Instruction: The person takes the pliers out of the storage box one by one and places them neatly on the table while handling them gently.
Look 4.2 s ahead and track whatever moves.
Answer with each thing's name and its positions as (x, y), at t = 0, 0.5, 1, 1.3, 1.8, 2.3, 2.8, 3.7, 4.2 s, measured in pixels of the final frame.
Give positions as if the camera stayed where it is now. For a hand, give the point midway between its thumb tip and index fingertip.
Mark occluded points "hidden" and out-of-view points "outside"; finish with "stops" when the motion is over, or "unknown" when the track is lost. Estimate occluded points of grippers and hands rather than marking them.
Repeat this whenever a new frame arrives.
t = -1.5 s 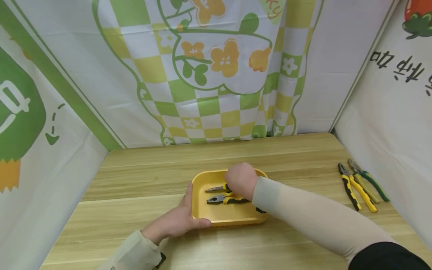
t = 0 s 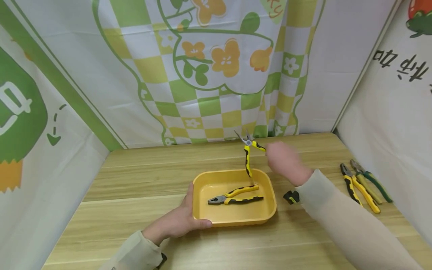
yellow and black needle-nose pliers: (252, 149) (278, 153) (287, 172) (288, 176) (288, 178) (287, 175) (294, 176) (330, 179) (331, 180)
right hand: (265, 158) (289, 166) (297, 179) (298, 182) (287, 185) (278, 188) (289, 189) (325, 191) (326, 191)

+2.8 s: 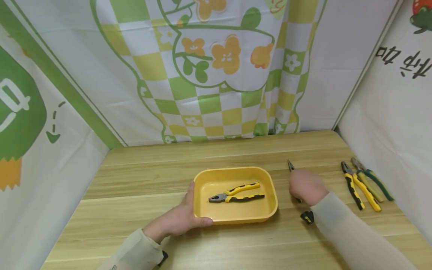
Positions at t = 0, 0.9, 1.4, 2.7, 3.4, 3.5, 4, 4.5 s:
yellow and black needle-nose pliers: (294, 174) (331, 178) (332, 178) hidden (334, 180) stops
right hand: (289, 188) (326, 189) (327, 189) (251, 163) (237, 182) (236, 184) (240, 192) (240, 195)

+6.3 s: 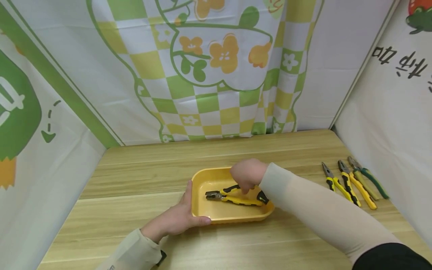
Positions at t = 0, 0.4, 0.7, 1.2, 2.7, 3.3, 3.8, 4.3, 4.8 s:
yellow and black combination pliers: (232, 195) (232, 186) (234, 177) (243, 165) (283, 174) (283, 181) (284, 182) (282, 182) (296, 183)
right hand: (239, 187) (242, 182) (246, 176) (250, 172) (286, 181) (288, 189) (284, 185) (266, 179) (284, 184)

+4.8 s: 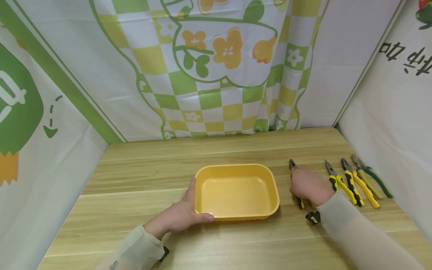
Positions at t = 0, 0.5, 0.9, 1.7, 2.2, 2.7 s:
yellow and black combination pliers: (299, 181) (315, 181) stops
right hand: (287, 182) (303, 180) (303, 178) stops

